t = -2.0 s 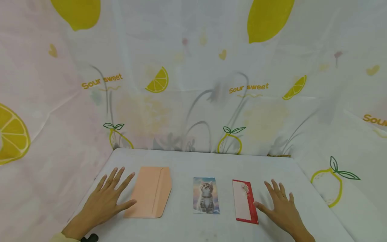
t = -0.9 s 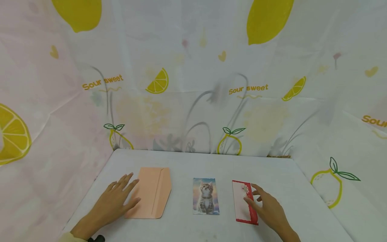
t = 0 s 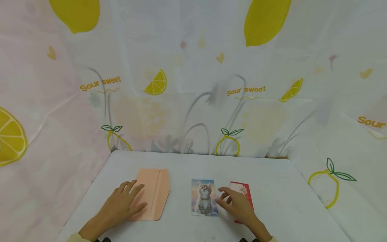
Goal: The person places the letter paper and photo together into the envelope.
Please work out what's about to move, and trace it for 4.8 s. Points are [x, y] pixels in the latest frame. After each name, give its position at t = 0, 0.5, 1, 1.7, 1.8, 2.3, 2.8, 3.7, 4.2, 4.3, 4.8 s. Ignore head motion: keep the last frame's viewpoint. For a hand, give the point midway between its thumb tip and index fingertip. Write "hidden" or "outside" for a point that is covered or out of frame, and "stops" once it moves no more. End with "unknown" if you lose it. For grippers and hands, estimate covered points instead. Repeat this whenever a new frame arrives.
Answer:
left hand: [141, 195] [147, 195] [147, 197] [150, 199] stops
right hand: [213, 196] [195, 197] [173, 202] [164, 205] [163, 206] [160, 203] [158, 208] [157, 208] [157, 207] [157, 207] [160, 205]

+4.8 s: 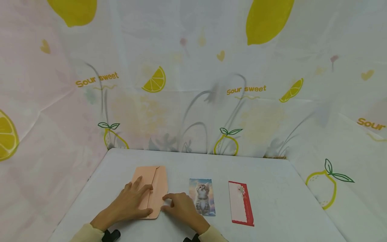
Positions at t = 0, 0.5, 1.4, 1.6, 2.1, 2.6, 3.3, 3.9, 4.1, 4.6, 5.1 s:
kitten photo: [202, 197] [202, 197] [202, 197] [202, 197] [201, 197] [200, 198] [200, 199] [198, 195] [196, 194] [192, 193] [187, 192]
right hand: [158, 205] [175, 201] [208, 199] [209, 200] [208, 201] [209, 201] [208, 201] [205, 197] [203, 196] [199, 195] [195, 194]

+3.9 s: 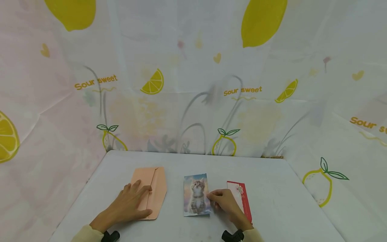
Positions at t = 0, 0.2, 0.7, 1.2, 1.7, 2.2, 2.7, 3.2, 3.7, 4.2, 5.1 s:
kitten photo: [197, 195] [195, 194] [190, 193] [186, 192] [180, 192] [176, 191] [171, 190] [164, 190] [162, 188] [155, 189] [148, 190]
right hand: [204, 197] [202, 196] [198, 195] [194, 194] [188, 194] [184, 192] [178, 191] [173, 191] [169, 189] [162, 189] [153, 192]

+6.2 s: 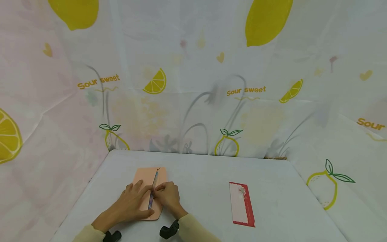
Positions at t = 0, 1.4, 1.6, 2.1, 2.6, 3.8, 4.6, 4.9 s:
right hand: [149, 193] [193, 190] [204, 191] [228, 197] [242, 202] [244, 207] stops

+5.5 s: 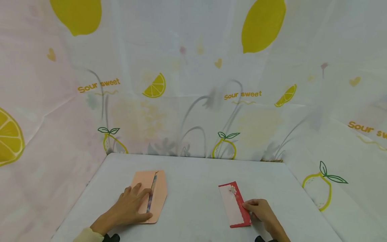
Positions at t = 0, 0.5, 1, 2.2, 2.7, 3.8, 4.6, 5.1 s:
red-bordered letter paper: [234, 204] [232, 199] [226, 197] [211, 196] [203, 196] [183, 193] [168, 192] [159, 192]
right hand: [241, 206] [238, 201] [232, 200] [216, 198] [209, 198] [188, 194] [174, 194] [164, 194]

